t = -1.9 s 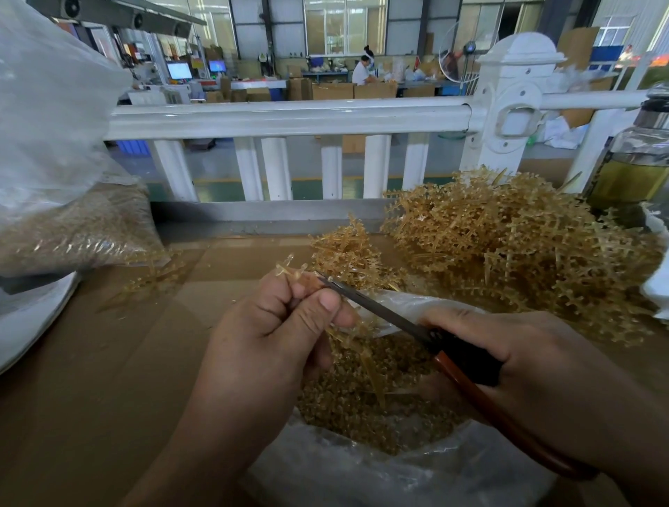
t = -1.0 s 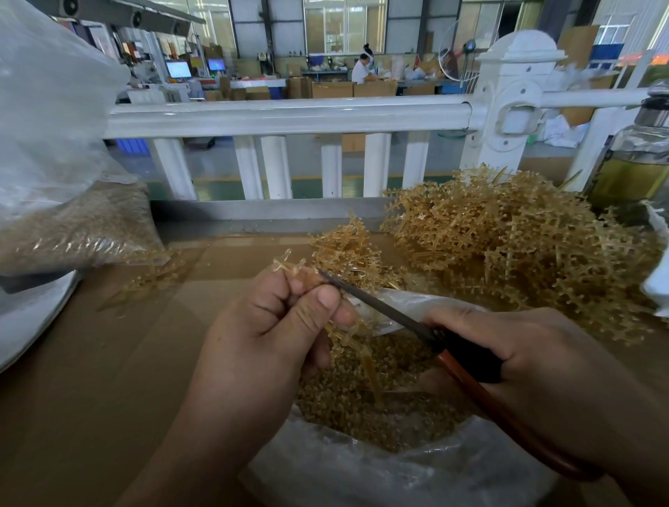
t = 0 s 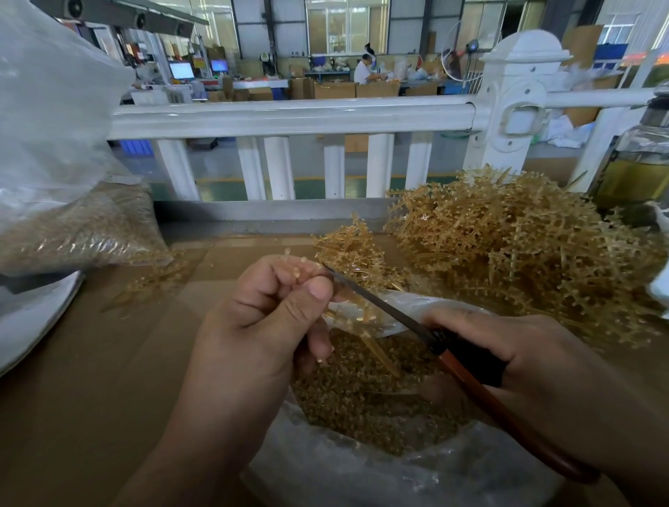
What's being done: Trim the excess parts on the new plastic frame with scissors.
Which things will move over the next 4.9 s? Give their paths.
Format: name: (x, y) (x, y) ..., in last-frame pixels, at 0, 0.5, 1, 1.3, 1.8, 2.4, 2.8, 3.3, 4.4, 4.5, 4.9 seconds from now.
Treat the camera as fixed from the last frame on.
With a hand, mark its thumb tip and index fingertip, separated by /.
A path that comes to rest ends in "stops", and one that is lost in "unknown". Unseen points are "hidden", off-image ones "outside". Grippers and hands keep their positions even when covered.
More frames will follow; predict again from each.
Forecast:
left hand: (322, 284)/(328, 294) (337, 292)/(332, 304) (342, 300)/(330, 317) (360, 304)/(328, 307) (339, 294)/(325, 308) (319, 284)/(327, 302) (320, 277)/(332, 298) (322, 285)/(329, 300) (322, 286)/(326, 297) (324, 286)/(328, 300) (325, 286)/(332, 299)
right hand: (429, 387)/(412, 334) (426, 390)/(423, 340) (428, 389)/(423, 330) (428, 383)/(422, 334) (430, 388)/(419, 338) (427, 383)/(428, 348) (423, 396)/(417, 341) (416, 400)/(416, 349) (421, 391)/(414, 335) stops

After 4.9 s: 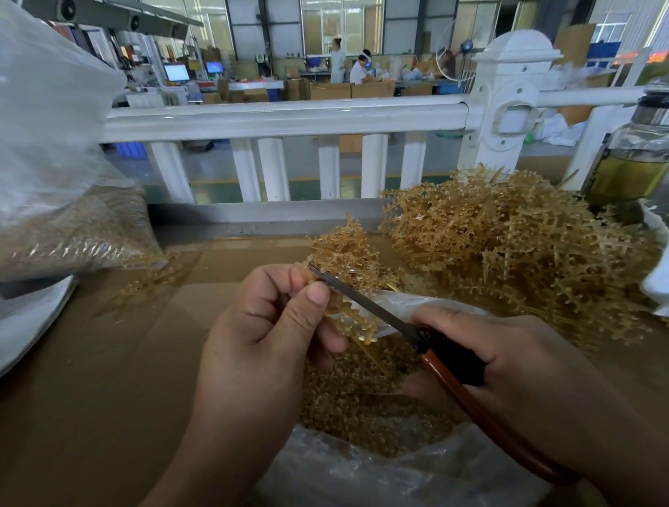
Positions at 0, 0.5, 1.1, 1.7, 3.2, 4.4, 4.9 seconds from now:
red-handled scissors: (423, 345) (425, 345) (422, 345) (422, 344) (435, 306) (468, 282) (443, 326)
amber branched plastic frame: (340, 309) (340, 309) (341, 313) (349, 315) (373, 340) (318, 276) (273, 257)
left hand: (315, 288)/(322, 301) (314, 287)/(321, 301) (317, 289)/(325, 302) (326, 294)/(335, 305) (366, 301)/(355, 327) (300, 273)/(329, 280) (260, 258)/(268, 270)
right hand: (409, 390)/(407, 338) (409, 386)/(413, 348) (406, 395)/(405, 337) (403, 391)/(403, 338) (379, 374)/(399, 298) (455, 310)/(419, 271) unknown

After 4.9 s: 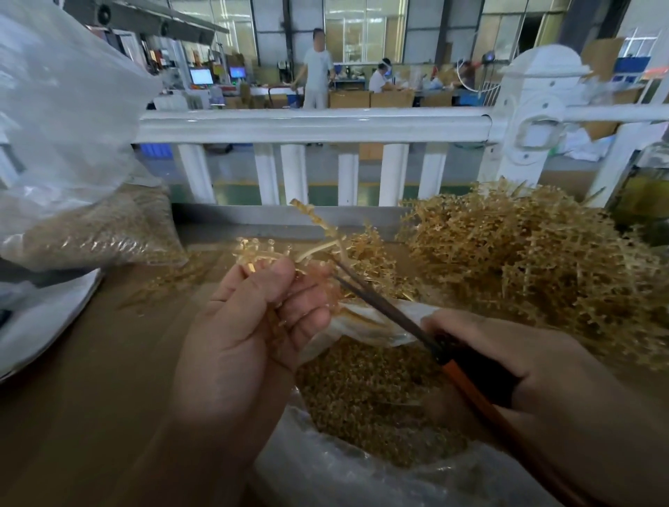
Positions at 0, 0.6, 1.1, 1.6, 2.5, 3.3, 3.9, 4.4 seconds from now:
red-handled scissors: (469, 338) (438, 384) (439, 360) stops
amber branched plastic frame: (303, 261) (281, 249) (309, 257) (320, 262) (321, 264) (325, 262) (326, 268) (326, 268)
left hand: (290, 261)/(298, 273) (271, 254)/(275, 260) (294, 267)/(298, 277) (323, 275)/(309, 285) (324, 272)/(316, 290) (309, 269)/(319, 288) (311, 276)/(321, 292) (310, 275)/(324, 290)

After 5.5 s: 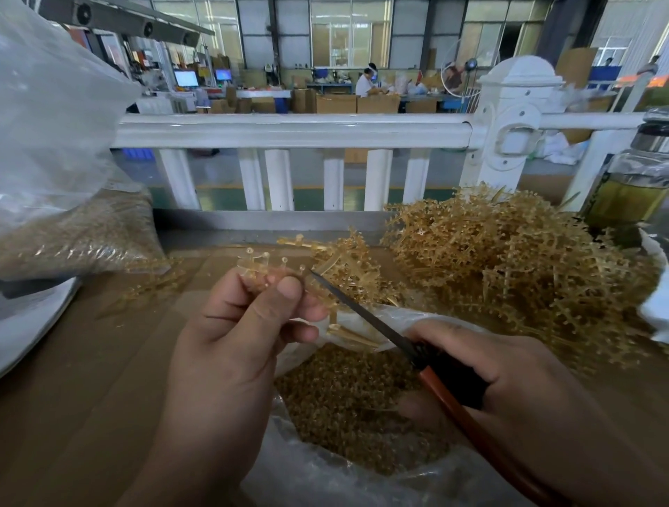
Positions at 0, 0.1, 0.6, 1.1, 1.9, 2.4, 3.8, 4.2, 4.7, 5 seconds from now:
amber branched plastic frame: (305, 281) (307, 282) (313, 285) (308, 286) (313, 286) (317, 299) (324, 314) stops
left hand: (287, 286)/(302, 290) (287, 286)/(301, 291) (304, 292)/(304, 298) (293, 294)/(301, 302) (299, 296)/(310, 299) (299, 299)/(308, 307) (302, 298)/(307, 314) (312, 299)/(316, 307) (309, 305)/(312, 313) (311, 307)/(310, 313)
right hand: (401, 419)/(398, 353) (409, 418)/(402, 354) (420, 410)/(408, 351) (425, 422)/(392, 339) (411, 411)/(405, 345) (414, 417)/(405, 346) (411, 420)/(414, 360) (412, 415)/(410, 355) (405, 408)/(415, 361) (406, 411)/(413, 359)

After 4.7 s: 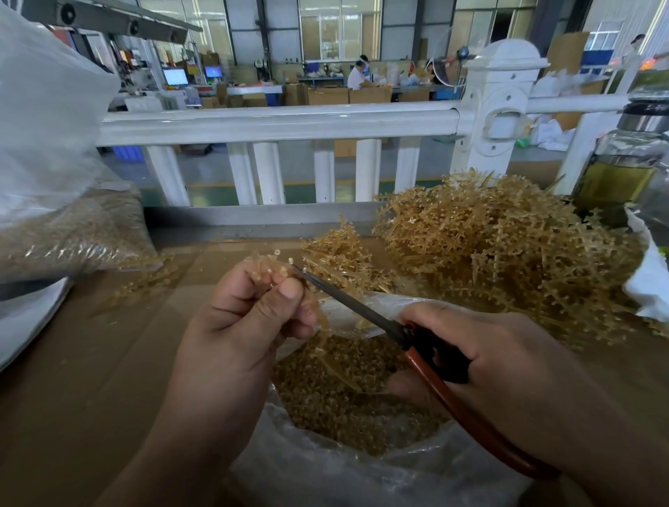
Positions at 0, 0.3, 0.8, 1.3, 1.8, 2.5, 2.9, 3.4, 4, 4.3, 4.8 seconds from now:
amber branched plastic frame: (313, 304) (312, 305) (313, 306) (314, 310) (324, 320) stops
left hand: (294, 292)/(298, 300) (296, 293)/(296, 300) (296, 291)/(296, 296) (294, 294)/(296, 296) (308, 298)/(309, 312) (305, 295)/(309, 311) (298, 289)/(305, 307) (295, 290)/(303, 309) (303, 292)/(307, 310) stops
right hand: (389, 388)/(402, 344) (391, 390)/(400, 342) (389, 395)/(404, 348) (387, 394)/(405, 353) (385, 392)/(397, 347) (391, 390)/(399, 339) (387, 391)/(400, 348) (382, 395)/(392, 344) (388, 394)/(388, 334) (386, 387)/(394, 339) (388, 392)/(402, 343)

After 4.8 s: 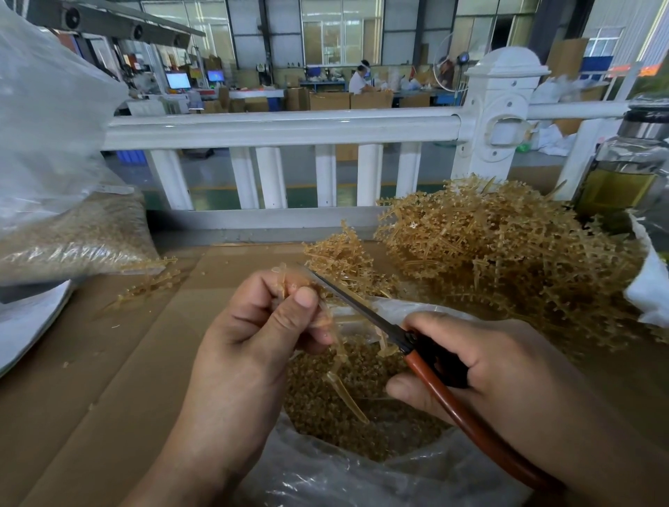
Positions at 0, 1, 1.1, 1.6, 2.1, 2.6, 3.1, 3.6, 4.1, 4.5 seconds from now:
red-handled scissors: (409, 346) (452, 290) (458, 285) (441, 294) (400, 335) (398, 342) (392, 347) stops
amber branched plastic frame: (330, 327) (370, 303) (371, 301) (267, 281) (254, 241) (237, 234) (236, 228) (242, 228) stops
left hand: (307, 294)/(311, 313) (333, 299)/(350, 310) (335, 307)/(337, 321) (261, 275)/(260, 285) (246, 263)/(235, 276) (240, 259)/(217, 266) (240, 261)/(222, 264) (246, 263)/(228, 266) stops
right hand: (392, 396)/(405, 348) (397, 327)/(401, 297) (415, 322)/(412, 297) (406, 339)/(407, 271) (389, 389)/(379, 288) (387, 393)/(377, 307) (369, 400)/(373, 318) (372, 404)/(378, 323) stops

